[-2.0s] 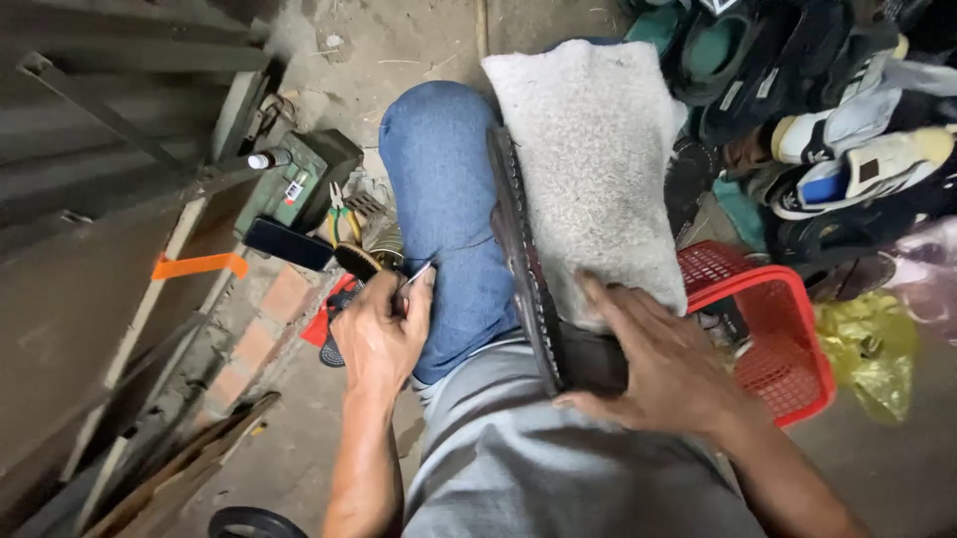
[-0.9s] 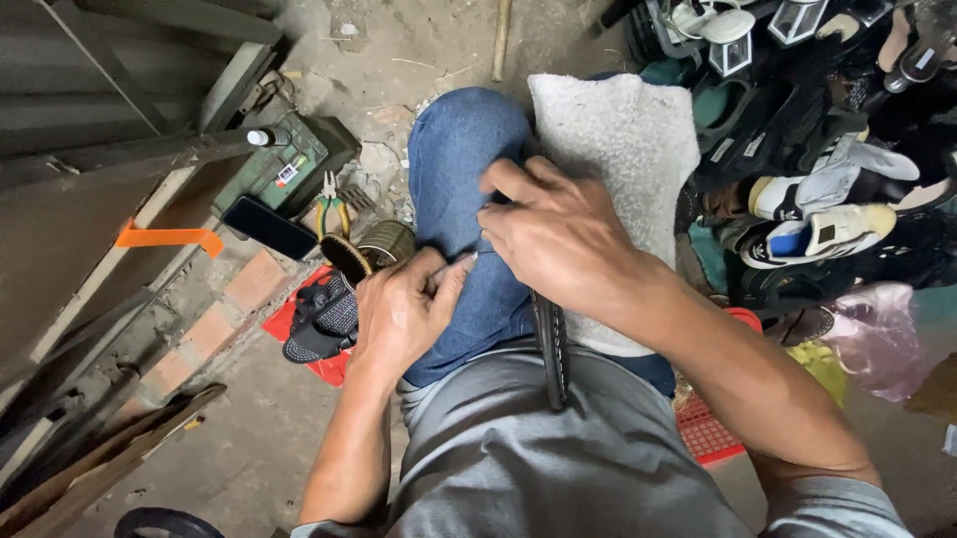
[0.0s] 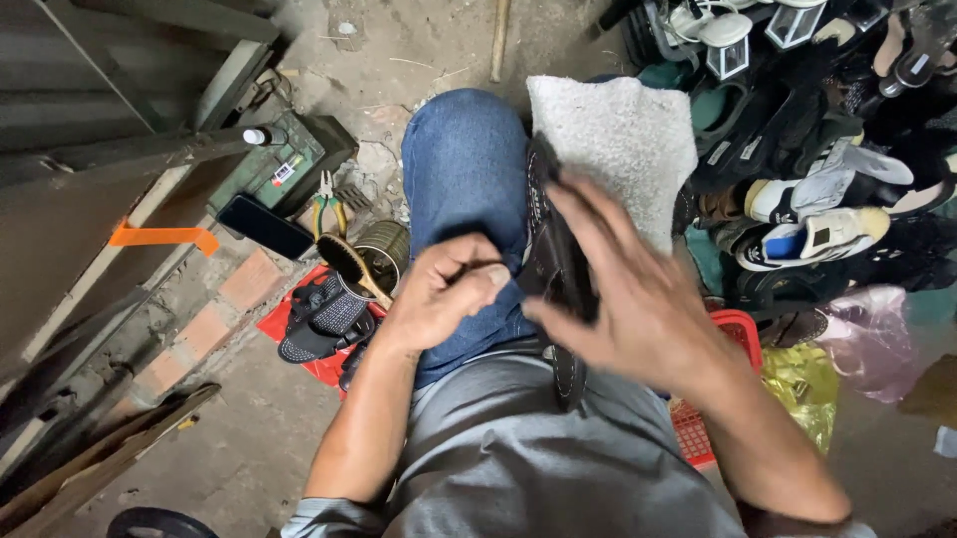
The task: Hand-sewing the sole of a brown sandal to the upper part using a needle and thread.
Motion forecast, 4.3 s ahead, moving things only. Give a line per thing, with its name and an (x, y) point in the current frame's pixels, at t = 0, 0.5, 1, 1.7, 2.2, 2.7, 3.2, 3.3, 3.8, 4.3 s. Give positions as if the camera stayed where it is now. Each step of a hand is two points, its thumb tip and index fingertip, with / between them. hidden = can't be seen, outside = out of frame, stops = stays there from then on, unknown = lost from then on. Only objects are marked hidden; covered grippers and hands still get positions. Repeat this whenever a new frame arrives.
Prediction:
brown Nike sandal: (556, 272) (567, 276) (603, 266) (603, 273) (579, 284) (579, 284) (575, 281) (576, 281) (565, 279) (564, 277)
sewing awl needle: (471, 269) (488, 316) (524, 260) (552, 269) (339, 349) (470, 300) (523, 289) (538, 285) (520, 291) (522, 285)
dark sewing thread: (511, 266) (477, 266) (440, 265) (462, 259) (470, 314) (614, 275) (614, 275) (614, 275) (610, 280) (605, 286)
left hand: (503, 273)/(495, 287) (523, 294)/(500, 322) (544, 243)/(541, 237) (561, 254)/(566, 256) (381, 350)/(375, 365) (494, 289)/(489, 239) (515, 288)/(533, 260) (521, 292)/(536, 228) (529, 279)/(536, 290) (526, 283)/(538, 278)
right hand: (524, 306)/(554, 183) (595, 335)/(587, 320) (663, 316)/(662, 329) (657, 326)/(670, 348) (775, 289)/(771, 309) (654, 290)/(672, 261) (607, 287)/(617, 286) (607, 290)/(619, 284) (601, 290)/(573, 240) (733, 314)/(694, 349)

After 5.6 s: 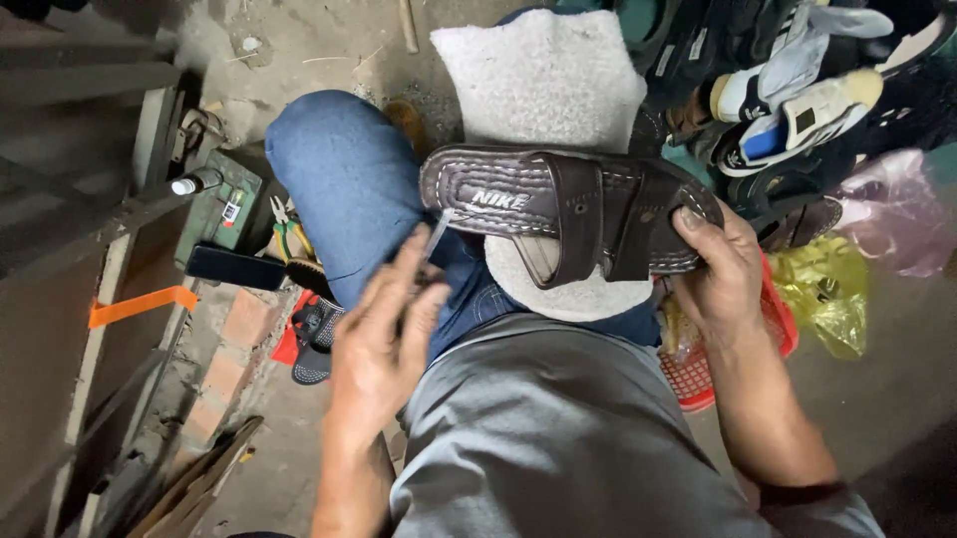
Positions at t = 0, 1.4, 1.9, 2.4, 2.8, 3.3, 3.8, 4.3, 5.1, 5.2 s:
brown Nike sandal: (568, 209) (519, 273) (503, 276) (474, 287) (473, 288) (475, 281) (461, 268) (434, 280) (453, 297) (458, 293)
sewing awl needle: (435, 239) (438, 255) (432, 250) (428, 256) (430, 258) (433, 257) (364, 289) (365, 277) (382, 300) (365, 303)
dark sewing thread: (351, 273) (351, 273) (351, 273) (548, 196) (595, 167) (489, 220) (477, 217) (408, 254) (388, 259) (398, 259)
left hand: (438, 291)/(431, 237) (428, 277)/(457, 238) (434, 266)/(448, 235) (432, 267)/(438, 249) (430, 268)/(442, 260) (451, 264)/(450, 248) (392, 298)/(347, 312) (417, 292)/(360, 305) (421, 299)/(383, 310) (418, 292)/(389, 289)
right hand: (682, 215)/(673, 210) (558, 378)/(545, 273) (544, 385)/(526, 281) (614, 235)/(623, 178) (511, 248)/(521, 254) (492, 240)/(472, 216) (501, 241)/(476, 205) (526, 348)/(517, 357) (401, 254)/(410, 257) (408, 256)/(413, 254)

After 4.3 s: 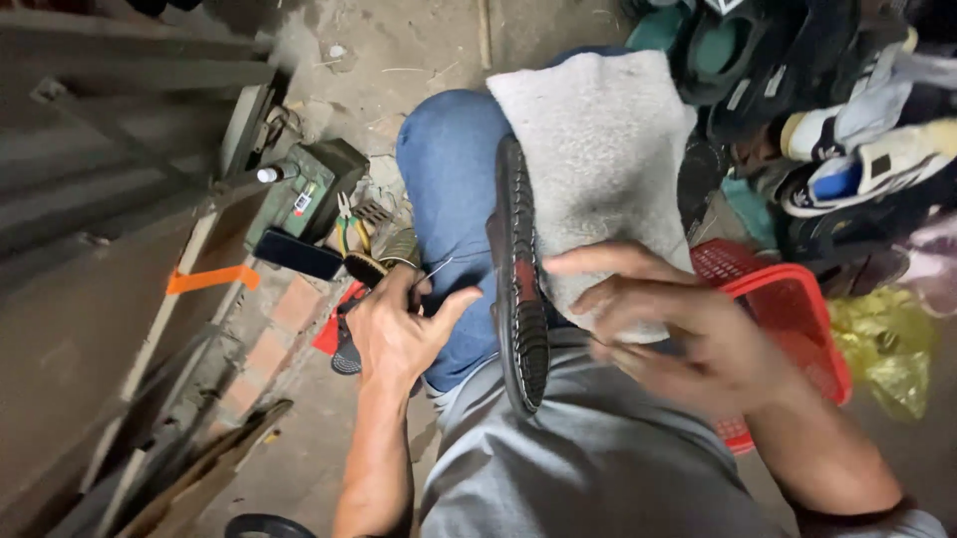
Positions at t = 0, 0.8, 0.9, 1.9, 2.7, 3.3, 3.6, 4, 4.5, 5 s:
brown Nike sandal: (519, 278) (521, 299) (527, 296) (542, 269) (536, 253) (603, 249) (611, 244) (606, 241) (616, 244) (619, 244)
sewing awl needle: (431, 273) (448, 297) (432, 298) (481, 295) (478, 266) (548, 242) (526, 267) (544, 260) (547, 247) (590, 257)
dark sewing thread: (470, 257) (452, 263) (462, 264) hidden hidden hidden hidden (430, 284) (435, 281) (438, 277)
left hand: (478, 294)/(422, 300) (485, 300)/(446, 307) (483, 293)/(456, 286) (513, 274)/(486, 309) (493, 267)/(498, 261) (541, 248)/(555, 223) (544, 256)/(546, 263) (560, 260)/(578, 247) (554, 239)/(568, 217) (563, 246)/(584, 225)
right hand: (604, 351)/(592, 360) (477, 254)/(482, 258) (483, 257)/(485, 256) (534, 269)/(533, 177) (557, 352)/(559, 253) (664, 288)/(657, 228) (700, 281)/(693, 227) (717, 281)/(707, 227) (715, 287)/(712, 235) (720, 289)/(718, 237)

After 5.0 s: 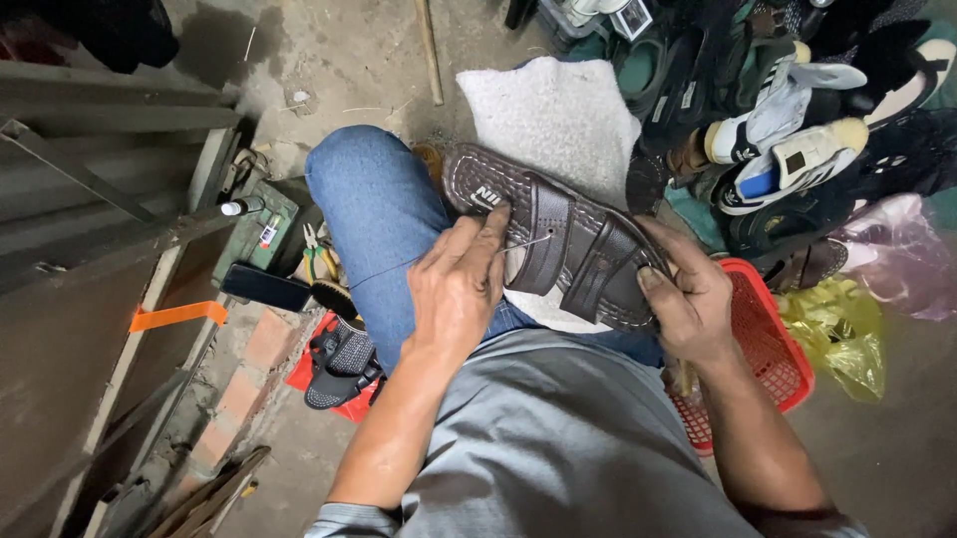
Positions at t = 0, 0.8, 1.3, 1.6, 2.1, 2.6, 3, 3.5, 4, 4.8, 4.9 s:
brown Nike sandal: (556, 239) (536, 248) (505, 262) (505, 262) (502, 260) (502, 261) (560, 239) (571, 231) stops
sewing awl needle: (520, 245) (378, 309) (304, 310) (421, 274) (444, 278) (456, 270) (479, 264) (522, 229) (527, 242) (522, 243) (513, 243)
dark sewing thread: (381, 273) (504, 250) (568, 238) (558, 234) (500, 233) (552, 261) (388, 244) stops
left hand: (495, 237)/(511, 216) (396, 308)/(405, 327) (327, 316)/(317, 338) (450, 267)/(432, 218) (457, 273)/(472, 251) (471, 263)/(487, 254) (501, 267)/(499, 220) (506, 281)/(521, 244) (521, 274)/(546, 237) (521, 282)/(546, 242) (509, 281)/(533, 246)
right hand: (645, 268)/(638, 222) (587, 313)/(586, 265) (718, 211)/(737, 261) (623, 226)/(646, 185) (568, 275)/(577, 295) (613, 295)/(617, 305) (638, 276)/(628, 264) (667, 231)/(657, 223) (670, 228)/(658, 214) (671, 244)/(655, 232) (645, 286)/(641, 258)

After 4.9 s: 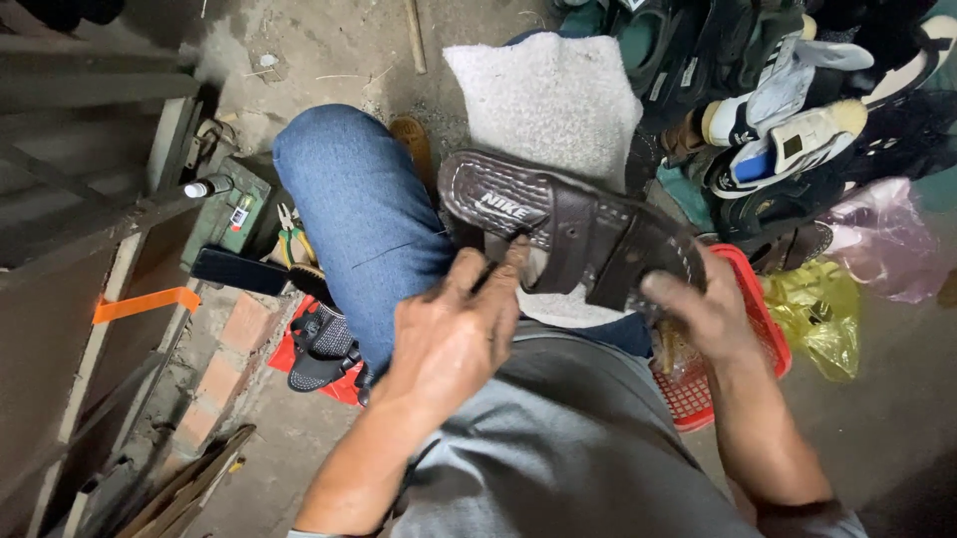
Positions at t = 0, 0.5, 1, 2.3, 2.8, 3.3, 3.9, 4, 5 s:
brown Nike sandal: (568, 229) (523, 274) (516, 274) (497, 275) (490, 272) (482, 275) (486, 308) (489, 302) (497, 271)
sewing awl needle: (508, 251) (452, 255) (468, 246) (466, 250) (415, 272) (373, 282) (396, 275) (397, 273) (404, 279)
dark sewing thread: (386, 254) (386, 254) (386, 254) (519, 233) (511, 238) (413, 250) (391, 256) (393, 254) (435, 263)
left hand: (504, 292)/(530, 255) (448, 270)/(471, 238) (467, 263)/(475, 243) (480, 262)/(459, 266) (447, 266)/(405, 292) (398, 297)/(360, 312) (414, 293)/(379, 306) (417, 289)/(383, 303) (440, 276)/(443, 284)
right hand: (642, 287)/(638, 256) (549, 371)/(546, 266) (535, 388)/(537, 280) (520, 248)/(500, 226) (525, 253)/(509, 218) (550, 298)/(522, 308) (422, 255)/(413, 237) (429, 245)/(425, 247) (486, 268)/(464, 185)

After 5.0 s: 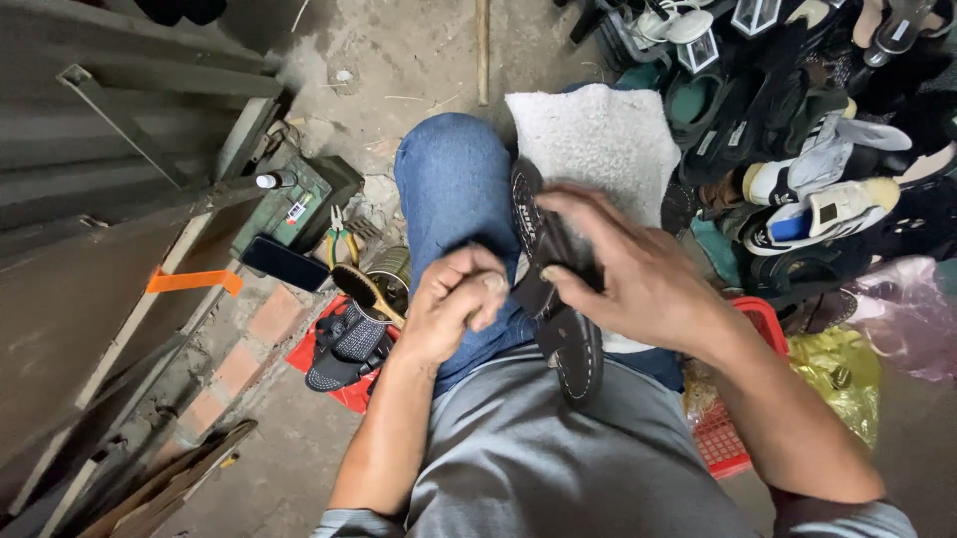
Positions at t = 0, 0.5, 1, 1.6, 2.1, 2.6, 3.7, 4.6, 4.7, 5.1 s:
brown Nike sandal: (556, 281) (565, 278) (569, 273) (572, 273) (566, 276) (566, 276) (571, 277) (573, 276) (568, 276) (579, 261)
sewing awl needle: (467, 278) (469, 290) (499, 277) (523, 268) (444, 286) (390, 284) (510, 277) (486, 278) (463, 266) (470, 167)
dark sewing thread: (501, 266) (438, 252) (433, 260) (441, 254) (504, 279) (623, 255) (623, 255) hidden hidden hidden
left hand: (501, 280)/(501, 288) (512, 285)/(493, 295) (504, 266)/(508, 279) (526, 270)/(525, 263) (465, 301)/(471, 309) (419, 275)/(415, 247) (530, 281)/(549, 277) (525, 286)/(536, 290) (504, 277)/(510, 287) (513, 192)/(513, 218)
right hand: (550, 276)/(538, 199) (591, 263)/(607, 279) (593, 259)/(622, 281) (597, 258)/(622, 280) (621, 256)/(646, 291) (714, 242)/(739, 206) (607, 410)/(600, 300) (607, 342)/(605, 320) (605, 330)/(602, 309) (619, 302)/(612, 322)

